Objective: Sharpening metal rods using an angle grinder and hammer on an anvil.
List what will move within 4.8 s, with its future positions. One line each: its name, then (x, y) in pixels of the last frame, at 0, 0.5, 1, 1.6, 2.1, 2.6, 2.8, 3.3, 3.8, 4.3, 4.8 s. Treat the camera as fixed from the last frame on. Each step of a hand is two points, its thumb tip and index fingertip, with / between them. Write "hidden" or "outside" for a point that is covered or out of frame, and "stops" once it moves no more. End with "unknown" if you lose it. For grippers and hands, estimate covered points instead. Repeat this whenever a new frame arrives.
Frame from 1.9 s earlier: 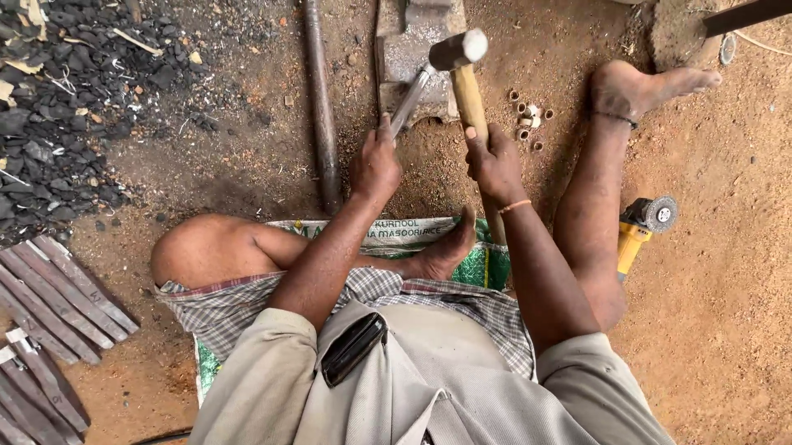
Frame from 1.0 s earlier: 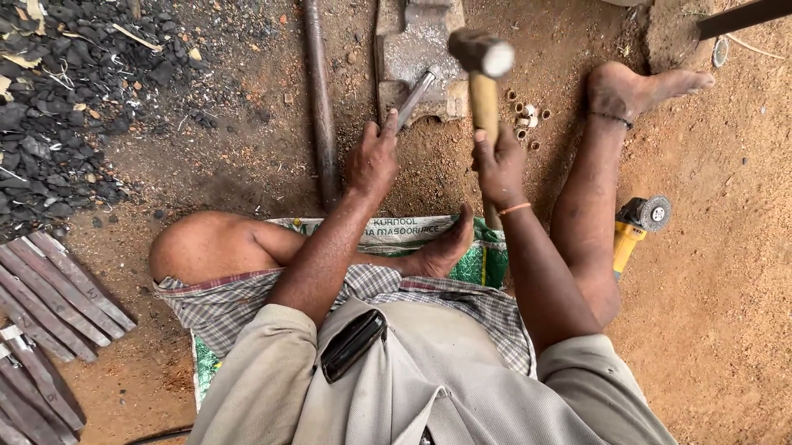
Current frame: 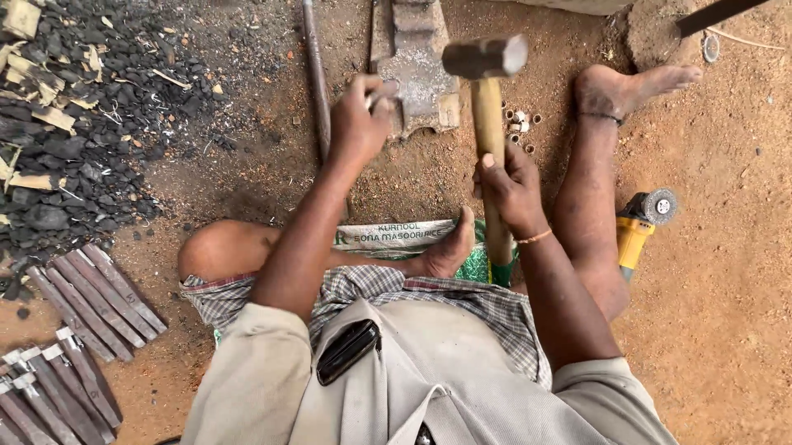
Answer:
wooden-handled hammer: (491, 146) (786, 117) (659, 103) (650, 107) (580, 108) (519, 102) (716, 89) (556, 101) (502, 120) (487, 111) (489, 115)
metal rod with ring collar: (375, 99) (422, 48) (419, 48) (419, 46) (423, 41) (422, 45) (419, 46) (414, 43) (418, 49) stops
left hand: (386, 105)/(381, 87) (432, 53)/(425, 48) (428, 55)/(420, 43) (429, 52)/(425, 31) (429, 50)/(422, 32) (425, 46)/(426, 30) (427, 49)/(423, 41) (422, 48)/(417, 41) (422, 50)/(421, 36) stops
right hand: (486, 158)/(484, 157) (631, 102)/(753, 63) (600, 113)/(668, 38) (597, 111)/(644, 22) (547, 123)/(596, 18) (508, 129)/(527, 29) (632, 122)/(752, 5) (536, 129)/(589, 27) (498, 147)/(507, 54) (482, 139)/(491, 52) (493, 133)/(506, 38)

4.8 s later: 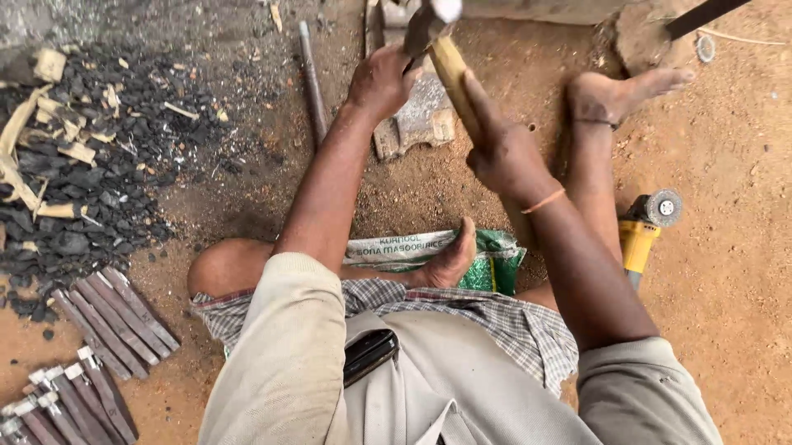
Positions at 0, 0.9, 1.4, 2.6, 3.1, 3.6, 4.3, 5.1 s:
wooden-handled hammer: (476, 121) (474, 133) (448, 140) (454, 175) (453, 170) (479, 118) (451, 139) (450, 150)
metal rod with ring collar: (410, 64) (395, 143) (394, 137) (404, 192) (400, 136) (394, 135) (386, 133) (384, 135)
left hand: (413, 66)/(412, 49) (398, 174)/(390, 165) (391, 168)/(388, 156) (405, 186)/(410, 173) (398, 169)/(393, 157) (397, 156)/(380, 147) (380, 153)/(373, 146) (376, 152)/(369, 123)
right hand: (482, 138)/(486, 46) (466, 163)/(472, 147) (457, 157)/(457, 160) (446, 177)/(452, 187) (451, 174)/(453, 182) (479, 142)/(467, 139) (452, 150)/(453, 164) (453, 151)/(458, 163)

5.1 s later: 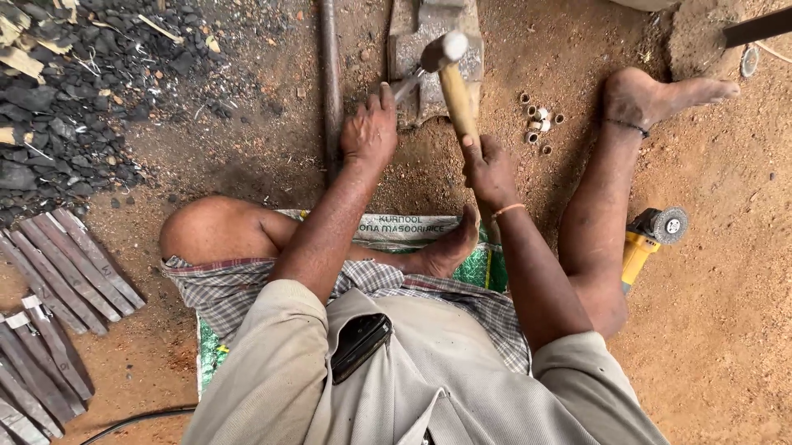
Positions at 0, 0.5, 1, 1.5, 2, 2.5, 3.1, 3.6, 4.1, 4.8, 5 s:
wooden-handled hammer: (467, 130) (474, 116) (475, 131) (558, 184) (685, 121) (552, 165) (629, 92) (514, 120) (622, 114) (637, 112) (539, 141)
metal rod with ring collar: (392, 96) (397, 86) (391, 89) (434, 80) (463, 58) (455, 60) (403, 84) (406, 82) (446, 43) (465, 38) (455, 30)
left hand: (380, 114)/(378, 79) (373, 115)/(384, 73) (379, 109)/(380, 77) (446, 99)/(446, 87) (465, 67)/(464, 61) (456, 66)/(464, 52) (387, 87)/(382, 67) (389, 91)/(384, 82) (447, 56)/(444, 43) (470, 49)/(471, 35) (463, 51)/(461, 38)
right hand: (470, 132)/(471, 145) (471, 128)/(470, 142) (471, 135)/(468, 150) (512, 212)/(522, 194) (588, 164)/(604, 158) (522, 170)/(546, 163) (562, 142)/(566, 128) (492, 138)/(492, 147) (547, 156)/(574, 142) (553, 146)/(579, 129) (518, 154)/(541, 137)

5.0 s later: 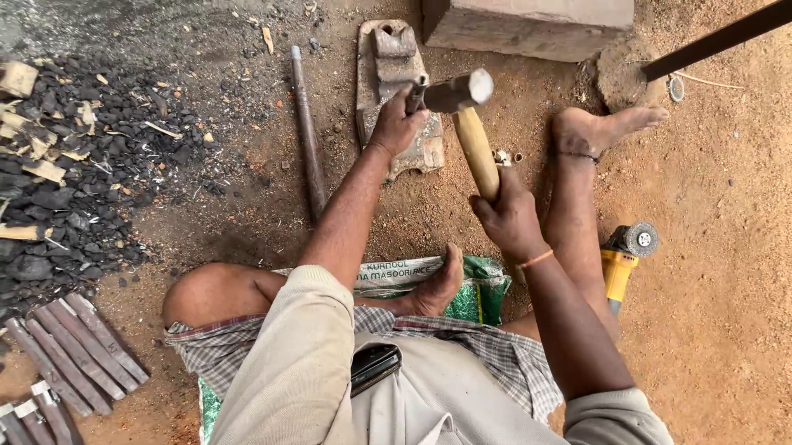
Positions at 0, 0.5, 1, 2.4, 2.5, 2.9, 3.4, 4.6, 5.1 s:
wooden-handled hammer: (488, 179) (456, 288) (440, 287) (462, 290) (462, 290) (441, 280) (444, 276) (454, 272) (452, 275)
metal rod with ring collar: (415, 98) (282, 208) outside hidden hidden hidden hidden hidden hidden
metal rod with silver tip: (47, 367) (47, 367) (47, 367) (47, 367) (47, 367) (47, 367) (48, 344) (131, 368) (90, 366)
left hand: (424, 113)/(421, 104) (282, 210)/(280, 202) outside (233, 302)/(199, 291) (236, 301)/(199, 288) (175, 322)/(147, 316) (74, 334)/(35, 340) (159, 343)/(119, 350) (95, 359)/(69, 347)
right hand: (482, 193)/(498, 176) (452, 286)/(451, 278) (448, 280)/(448, 265) (784, 290)/(756, 227) (637, 239)/(622, 214) (436, 267)/(450, 242) (432, 263)/(455, 236) (434, 262)/(458, 234) (442, 253)/(455, 233)

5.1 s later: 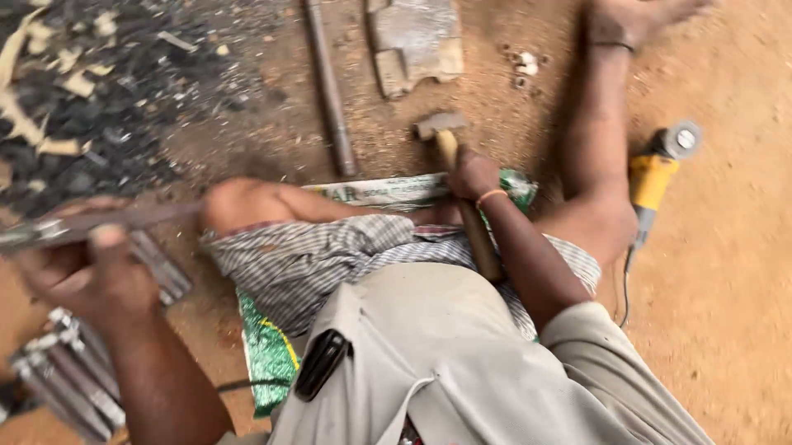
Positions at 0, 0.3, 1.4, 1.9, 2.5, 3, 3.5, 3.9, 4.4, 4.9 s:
wooden-handled hammer: (464, 195) (486, 164) (634, 124) (642, 258) (639, 265) stops
metal rod with silver tip: (105, 224) (138, 235) hidden (132, 232) (79, 272) (168, 215) (356, 55) (365, 30) (352, 48) (352, 48)
yellow angle grinder: (652, 182) (652, 182) (652, 182) (652, 182) (652, 182) (652, 182) (643, 173) (651, 149) (620, 92) (658, 124)
left hand: (112, 224)/(89, 215) (104, 234)/(134, 217) unknown
right hand: (452, 172)/(466, 152) (474, 146)/(493, 109) (622, 119)/(625, 116) (631, 283)/(646, 269) (610, 237)/(627, 226) (614, 227)/(648, 222) (598, 209)/(626, 208) (624, 195)/(612, 186) (575, 170)/(577, 139) (614, 164)/(630, 159)

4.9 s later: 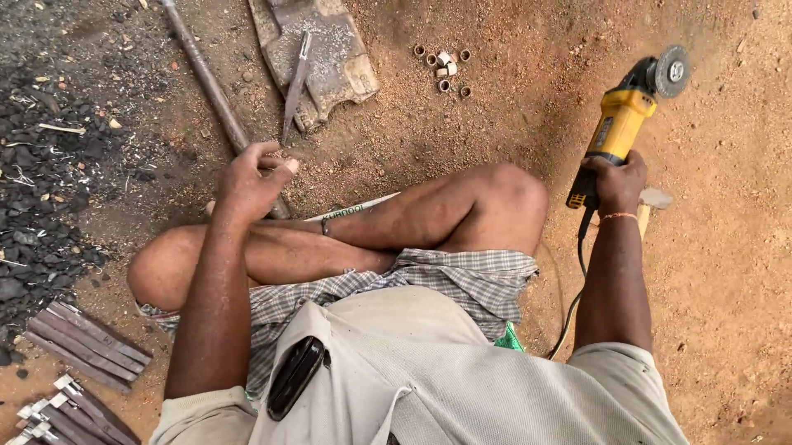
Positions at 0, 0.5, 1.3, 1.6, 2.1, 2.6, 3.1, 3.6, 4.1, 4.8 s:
metal rod with silver tip: (296, 87) (296, 87) (296, 87) (296, 87) (296, 87) (296, 87) (302, 80) (302, 110) (311, 98) (308, 100)
yellow angle grinder: (618, 130) (606, 101) (201, 182) (229, 198) (374, 201) outside (399, 43) (377, 70) (369, 71) (366, 77)
left hand: (295, 165)/(274, 144) (484, 156)/(469, 118) (253, 178)/(289, 139) (275, 194)/(321, 170) (402, 239)/(411, 198) (360, 227)/(344, 206) (302, 125)/(282, 106) (295, 141)/(284, 131) (297, 122)/(290, 117) (295, 123)/(289, 114)
right hand: (587, 159)/(603, 150) (566, 159)/(587, 126) (338, 236)/(337, 196) (333, 193)/(336, 165) (377, 181)/(374, 151) outside (407, 76)/(419, 24) (394, 108)/(400, 63) (395, 113)/(403, 64) (395, 115)/(404, 63)

